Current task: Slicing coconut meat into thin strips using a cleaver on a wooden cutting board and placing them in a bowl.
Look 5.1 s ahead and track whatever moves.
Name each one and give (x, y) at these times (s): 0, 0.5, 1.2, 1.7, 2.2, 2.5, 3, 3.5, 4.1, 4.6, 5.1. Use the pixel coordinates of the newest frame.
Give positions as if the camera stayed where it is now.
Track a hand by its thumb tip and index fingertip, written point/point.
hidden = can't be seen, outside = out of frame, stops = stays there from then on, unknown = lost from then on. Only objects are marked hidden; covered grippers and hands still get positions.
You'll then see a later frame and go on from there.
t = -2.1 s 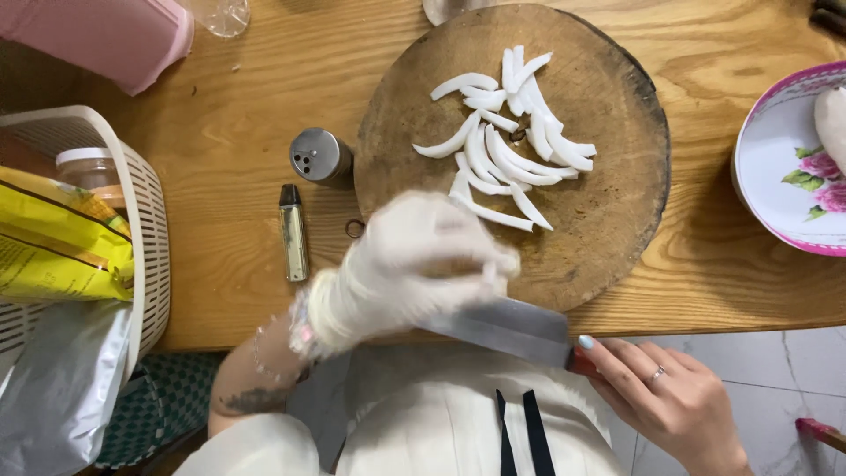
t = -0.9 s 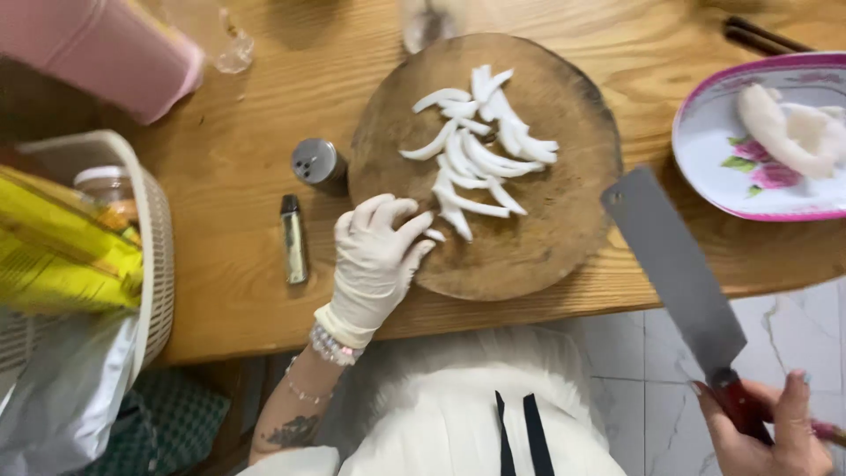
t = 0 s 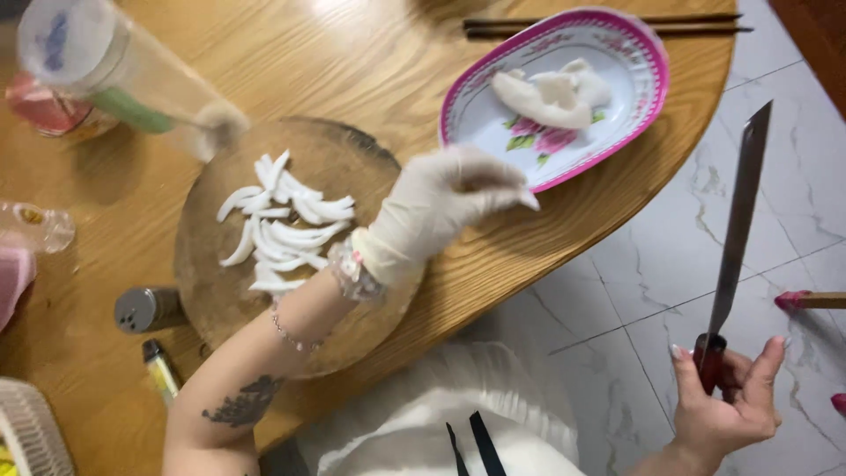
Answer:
cleaver with red-brown handle: (735, 245) (750, 238) (815, 318) (832, 406) outside outside outside (361, 225) (318, 268) (312, 226) (344, 204)
large piece of coconut meat: (542, 102) (542, 102) (548, 103) (542, 110) (501, 154) (453, 196) (289, 273) (155, 397) (209, 389) (267, 351) (302, 309)
pile of coconut strips: (284, 225) (284, 225) (284, 225) (284, 225) (284, 225) (284, 225) (284, 225) (284, 225) (267, 211) (264, 192) (248, 192)
left hand: (524, 218)/(523, 195) (567, 420)/(578, 433) (515, 105)/(521, 83) (516, 118)/(510, 108) (468, 169)/(464, 166) (407, 206)/(403, 217) (240, 318)/(215, 330) (115, 457)/(94, 470) (163, 435)/(152, 443) (205, 398)/(213, 392) (253, 346)/(267, 334)
right hand: (681, 342)/(783, 337) (695, 328)/(790, 322) (680, 369)/(685, 356) unknown

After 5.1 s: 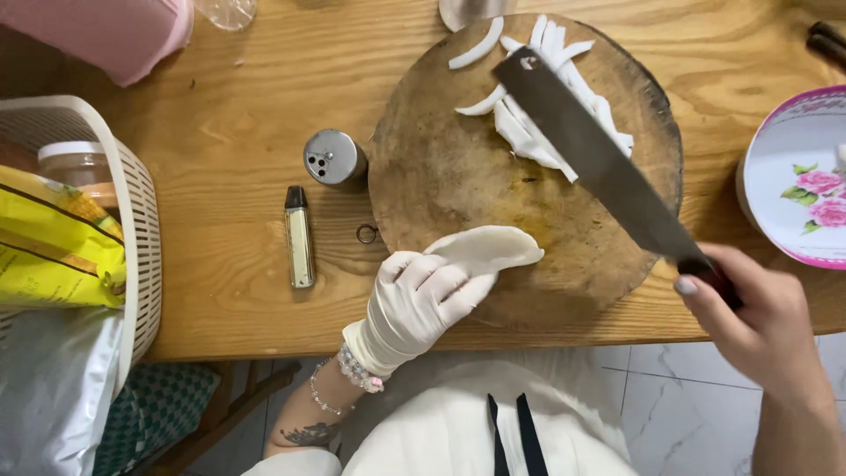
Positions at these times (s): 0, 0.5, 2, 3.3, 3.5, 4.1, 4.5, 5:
cleaver with red-brown handle: (608, 172) (734, 220) (699, 251) (582, 266) (588, 265) (536, 274) (520, 255) (495, 210)
large piece of coconut meat: (486, 251) (514, 293) (491, 246) (492, 217) (497, 220) (518, 236) (506, 232) (507, 228)
left hand: (456, 276)/(487, 274) (467, 312)/(476, 298) (475, 287)/(482, 230) (488, 234)/(466, 170) (481, 224)/(478, 171) (502, 243)/(464, 178) (489, 247)/(455, 187) (487, 247)/(458, 183)
right hand: (683, 280)/(682, 259) (707, 369)/(685, 340) (662, 387)/(652, 358) (597, 404)/(606, 348) (601, 408)/(609, 349) (584, 419)/(589, 351) (581, 397)/(573, 336) (551, 346)/(544, 287)

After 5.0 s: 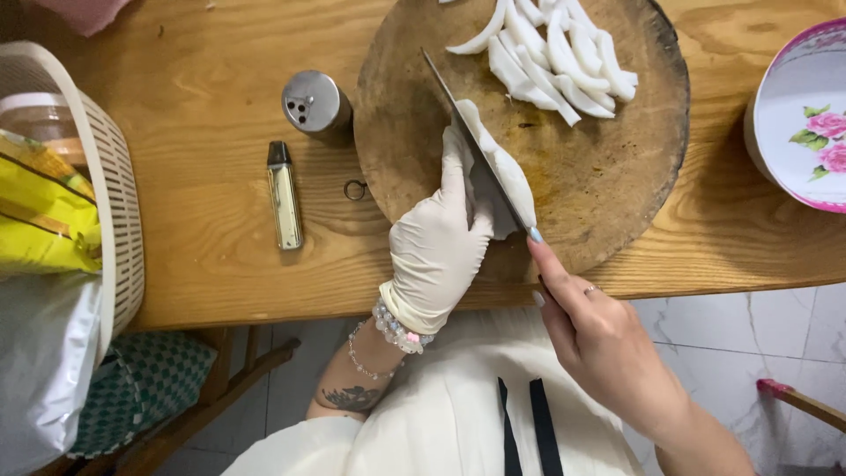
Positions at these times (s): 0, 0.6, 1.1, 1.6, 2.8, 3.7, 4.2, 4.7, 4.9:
cleaver with red-brown handle: (486, 159) (524, 155) (509, 123) (500, 197) (526, 207) (498, 192) (496, 170) (523, 178) (507, 154)
large piece of coconut meat: (500, 178) (486, 172) (482, 180) (488, 193) (488, 188) (483, 184) (488, 193) (481, 190) (479, 190)
left hand: (478, 200)/(446, 131) (496, 204)/(475, 146) (474, 188)/(473, 154) (473, 202)/(468, 186) (475, 201)/(473, 178) (474, 201)/(469, 180) (477, 203)/(474, 186) stops
right hand: (545, 300)/(539, 238) (574, 291)/(568, 220) (554, 254)/(553, 184) (579, 327)/(570, 286) (603, 344)/(591, 280) (572, 328)/(564, 276) (571, 304)/(560, 242) (591, 314)/(580, 249) (570, 293)/(561, 229)

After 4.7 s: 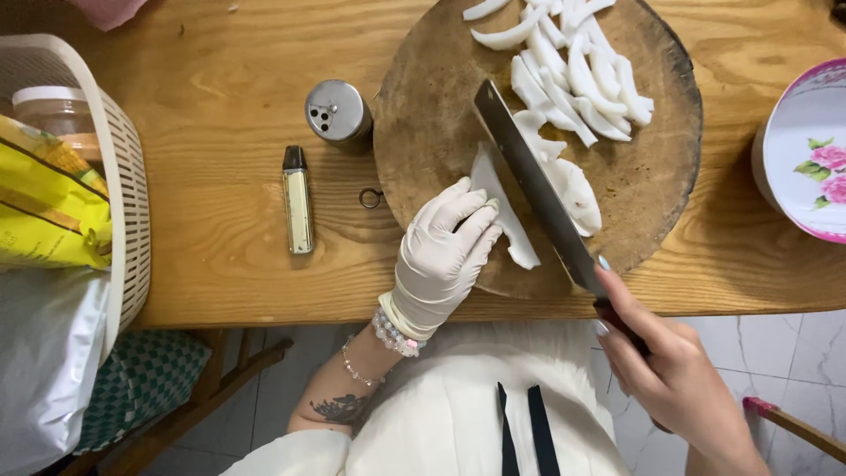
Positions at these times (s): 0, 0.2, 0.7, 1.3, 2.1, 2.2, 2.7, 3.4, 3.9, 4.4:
cleaver with red-brown handle: (543, 198) (530, 175) (518, 202) (512, 220) (546, 239) (553, 243) (513, 179) (508, 184) (498, 193) (497, 192)
right hand: (606, 336)/(597, 272) (586, 314)/(580, 251) (582, 351)/(580, 296) (577, 359)/(572, 306) (616, 366)/(602, 302) (625, 369)/(610, 305) (573, 307)/(562, 244) (568, 327)/(562, 264) (554, 330)/(547, 270) (553, 330)/(544, 263)

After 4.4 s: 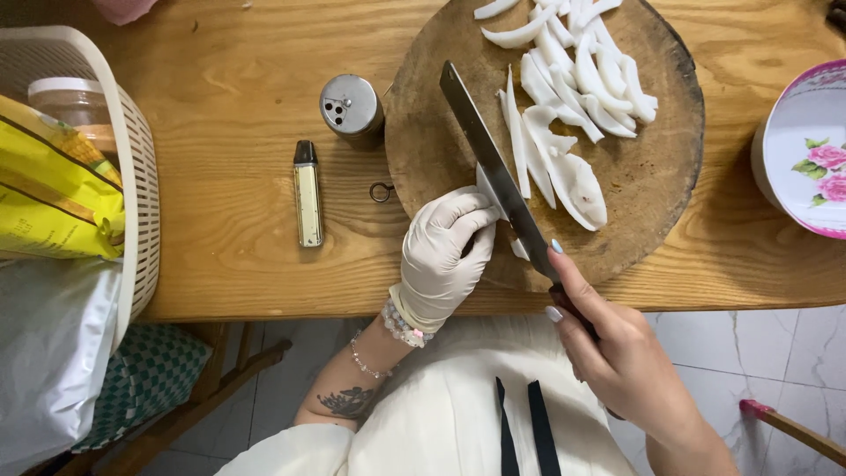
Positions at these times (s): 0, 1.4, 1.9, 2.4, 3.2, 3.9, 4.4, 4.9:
cleaver with red-brown handle: (505, 182) (482, 150) (498, 147) (615, 142) (772, 195) (759, 202) (738, 197) (569, 220)
jagged curved coconut piece: (568, 171) (568, 171) (568, 171) (568, 171) (568, 171) (582, 213) (569, 165) (460, 231)
knobby coconut strip: hidden hidden hidden (504, 203) (515, 224) (495, 94) stops
left hand: (489, 215)/(499, 211) (470, 209)/(476, 205) (487, 206)/(486, 192) (468, 214)/(487, 192) (506, 196)/(492, 206) (603, 220)/(582, 184) (564, 151)/(547, 168) (453, 169)/(436, 189)
right hand: (560, 317)/(551, 251) (529, 268)/(522, 200) (547, 264)/(540, 204) (641, 303)/(678, 225) (725, 352)/(787, 296) (716, 356)/(778, 301) (693, 362)/(754, 305) (603, 367)/(620, 305)

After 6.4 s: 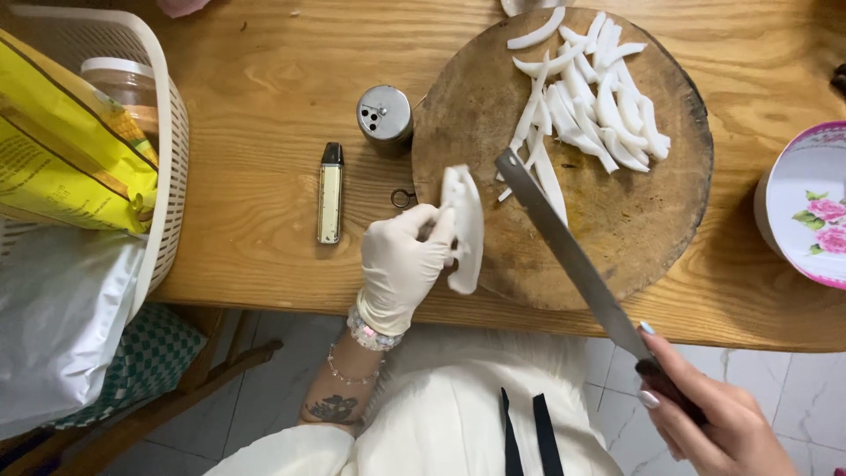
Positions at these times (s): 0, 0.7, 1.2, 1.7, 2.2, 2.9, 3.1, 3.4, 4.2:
cleaver with red-brown handle: (579, 264) (554, 250) (528, 249) (512, 256) (526, 239) (514, 235) (516, 238) (539, 234) (566, 236)
jagged curved coconut piece: (464, 229) (489, 225) (498, 231) (486, 220) (490, 215) (487, 208) (488, 210) (488, 213) (489, 231)
thin coconut strip: (524, 168) (524, 168) (524, 168) (524, 168) (524, 168) (524, 168) (524, 168) (524, 168) (540, 153)
left hand: (453, 207)/(452, 240) (475, 242)/(476, 217) (479, 220)/(481, 218) (472, 232)/(462, 218) (473, 214)/(473, 203) (478, 213)/(472, 198) (475, 215)/(473, 200) (463, 217)/(480, 200) (449, 241)/(485, 220)
right hand: (653, 404)/(646, 331) (612, 392)/(617, 334) (592, 376)/(590, 326) (591, 366)/(580, 322) (602, 360)/(596, 305) (569, 359)/(569, 314) (579, 362)/(576, 312) (600, 365)/(599, 309) (608, 373)/(612, 316)

